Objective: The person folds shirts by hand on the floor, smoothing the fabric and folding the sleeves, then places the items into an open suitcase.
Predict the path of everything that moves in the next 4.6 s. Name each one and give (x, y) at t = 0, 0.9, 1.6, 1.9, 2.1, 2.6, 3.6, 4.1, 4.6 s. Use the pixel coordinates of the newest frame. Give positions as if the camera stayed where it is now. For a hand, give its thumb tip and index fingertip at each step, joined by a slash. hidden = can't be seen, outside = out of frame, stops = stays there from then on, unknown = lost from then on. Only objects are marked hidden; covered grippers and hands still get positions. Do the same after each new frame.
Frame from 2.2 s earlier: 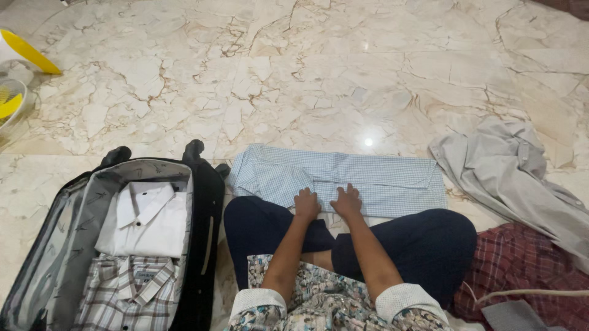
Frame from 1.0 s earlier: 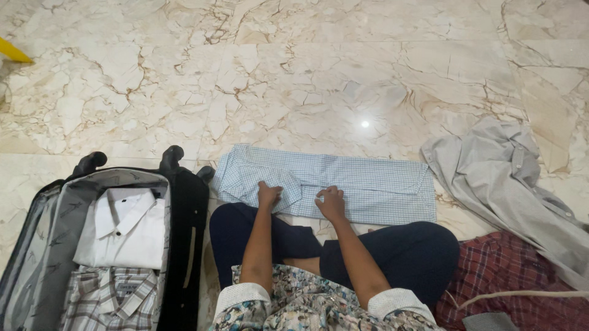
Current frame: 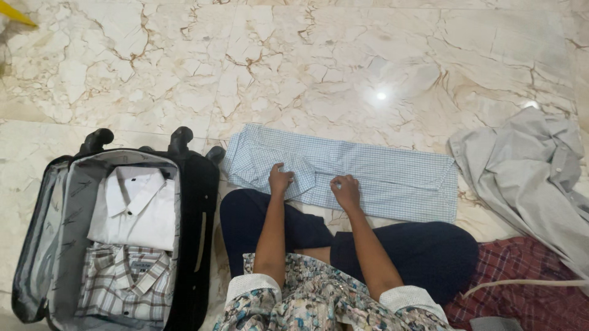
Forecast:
light blue checked shirt: (341, 173) (342, 176) (341, 175) (342, 176) (342, 179) (343, 182) (350, 186) stops
left hand: (293, 172)/(283, 163) (278, 176)/(259, 169) (275, 166)/(261, 161) (274, 160)/(252, 154) (279, 154)/(256, 144) (267, 144)/(268, 147) (279, 155)/(277, 147) (283, 148)/(273, 140) (271, 151)/(273, 144)
right hand: (331, 186)/(332, 183) (332, 186)/(333, 184) (330, 183)/(331, 180) (335, 180)/(335, 175) (341, 174)/(342, 169) (350, 176)/(351, 172) (309, 174)/(321, 161) (319, 171)/(320, 168) (326, 173)/(328, 173)

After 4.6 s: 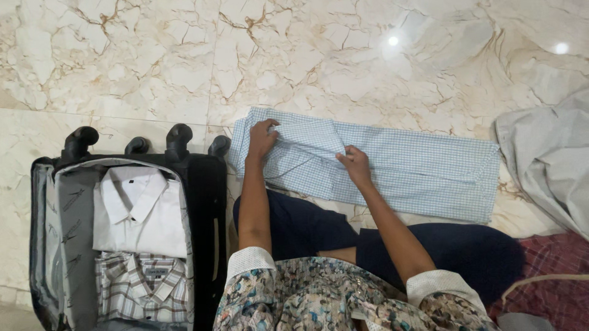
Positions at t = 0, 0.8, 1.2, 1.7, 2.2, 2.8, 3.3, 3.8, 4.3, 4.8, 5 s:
light blue checked shirt: (364, 166) (363, 167) (363, 166) (366, 169) (367, 171) (363, 169) (362, 171) (363, 166) (360, 147) (358, 140) (363, 137)
left hand: (276, 133)/(277, 124) (275, 127)/(275, 120) (273, 124)/(273, 120) (273, 121)/(270, 118) (278, 121)/(274, 113) (323, 154)/(290, 121) (320, 158)/(287, 120) (354, 155)/(331, 135) (348, 135)/(325, 117) (348, 128)/(324, 108) (351, 138)/(329, 120)
right hand: (337, 155)/(338, 154) (341, 141)/(344, 142) (338, 152)/(340, 153) (348, 143)/(352, 138) (349, 152)/(354, 134) (317, 162)/(325, 139) (331, 171)/(358, 140) (357, 160)/(377, 138) (352, 141)/(371, 118) (416, 145)/(440, 130) (412, 139)/(439, 124)

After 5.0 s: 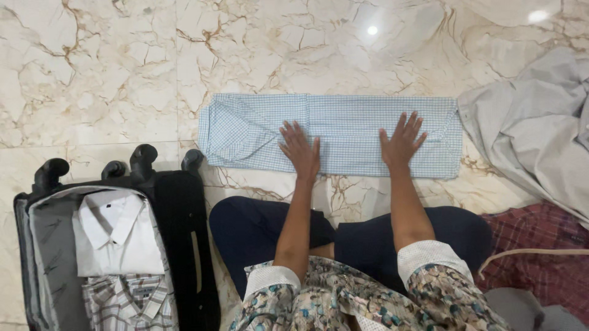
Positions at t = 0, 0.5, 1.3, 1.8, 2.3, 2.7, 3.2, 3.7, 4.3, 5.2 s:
light blue checked shirt: (330, 135) (326, 139) (326, 151) (335, 153) (336, 161) (338, 165) (334, 162) (335, 158) (331, 161) (342, 166)
left hand: (318, 138)/(294, 123) (309, 159)/(287, 143) (306, 178)/(264, 165) (343, 201)/(332, 177) (338, 205)/(331, 185) (308, 193)/(303, 177) (265, 176)/(257, 163) (262, 173)/(256, 162) (261, 173)/(256, 165) (295, 171)/(294, 153)
right hand: (379, 132)/(402, 114) (314, 165)/(323, 139) (347, 181)/(386, 144) (334, 198)/(333, 167) (333, 201)/(334, 175) (396, 173)/(401, 154) (439, 159)/(468, 142) (443, 162)/(488, 150) (439, 162)/(476, 155) (442, 137)/(446, 121)

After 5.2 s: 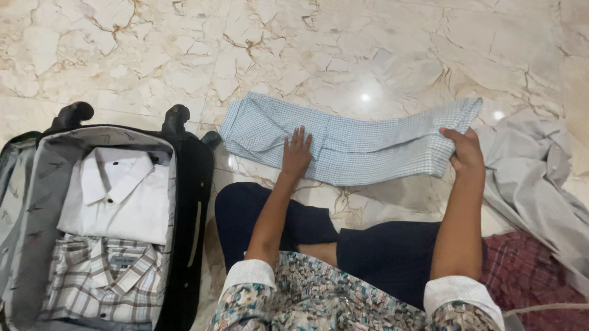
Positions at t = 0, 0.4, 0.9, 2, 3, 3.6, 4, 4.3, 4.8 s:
light blue checked shirt: (352, 149) (284, 121) (286, 138) (324, 116) (318, 119) (322, 116) (328, 117) stops
left hand: (306, 150)/(308, 133) (327, 166)/(329, 150) (335, 172)/(333, 152) (288, 141)/(289, 134) (330, 177)/(325, 154) (322, 168)/(316, 148) (302, 164)/(305, 145) (300, 164)/(304, 138) (305, 168)/(305, 142)
right hand: (443, 130)/(446, 120) (282, 83)/(292, 65) (307, 163)/(313, 142) (310, 165)/(331, 154) (322, 161)/(339, 143) (315, 171)/(334, 153) (299, 181)/(317, 159) (299, 180)/(315, 158) (311, 176)/(320, 159)

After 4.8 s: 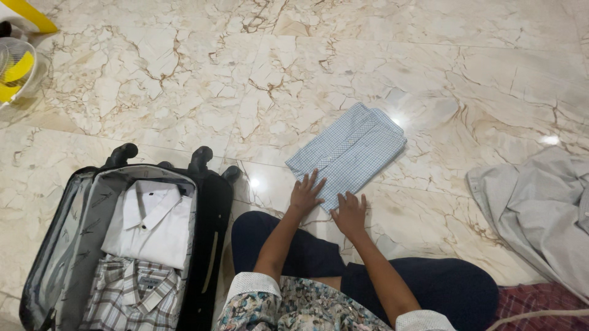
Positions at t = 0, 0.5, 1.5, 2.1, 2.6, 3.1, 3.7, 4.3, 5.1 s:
light blue checked shirt: (348, 154) (336, 167) (344, 174) (343, 184) (342, 186) (342, 184) (345, 181) stops
left hand: (325, 202)/(326, 177) (351, 233)/(343, 198) (339, 187)/(332, 165) (345, 200)/(335, 179) (355, 214)/(351, 186) (337, 202)/(314, 170) (327, 192)/(304, 165) (344, 200)/(327, 178) (340, 210)/(325, 183)
right hand: (331, 211)/(340, 194) (368, 212)/(357, 200) (341, 214)/(355, 186) (351, 193)/(362, 179) (354, 204)/(363, 187) (354, 201)/(363, 183) (358, 193)/(367, 174) (358, 192)/(374, 177) (353, 208)/(378, 186)

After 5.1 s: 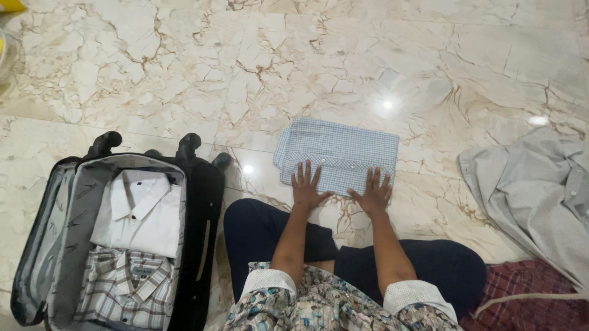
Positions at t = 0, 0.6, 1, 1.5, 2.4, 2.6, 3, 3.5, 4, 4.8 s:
light blue checked shirt: (338, 159) (334, 154) (329, 158) (339, 155) (351, 161) (348, 158) (347, 157) (347, 156) (346, 157) (351, 156)
left hand: (333, 192)/(318, 165) (306, 163)/(300, 142) (368, 223)/(360, 198) (368, 228)/(363, 196) (318, 195)/(309, 187) (334, 209)/(318, 186) (340, 209)/(327, 183) (339, 209)/(319, 183) (338, 208)/(318, 182) (338, 205)/(320, 178)
right hand: (346, 190)/(371, 167) (326, 194)/(346, 182) (341, 177)/(348, 165) (357, 176)/(361, 158) (321, 224)/(335, 199) (330, 219)/(333, 197) (312, 204)/(316, 181) (325, 194)/(329, 172) (333, 193)/(344, 159) (366, 181)/(382, 141)

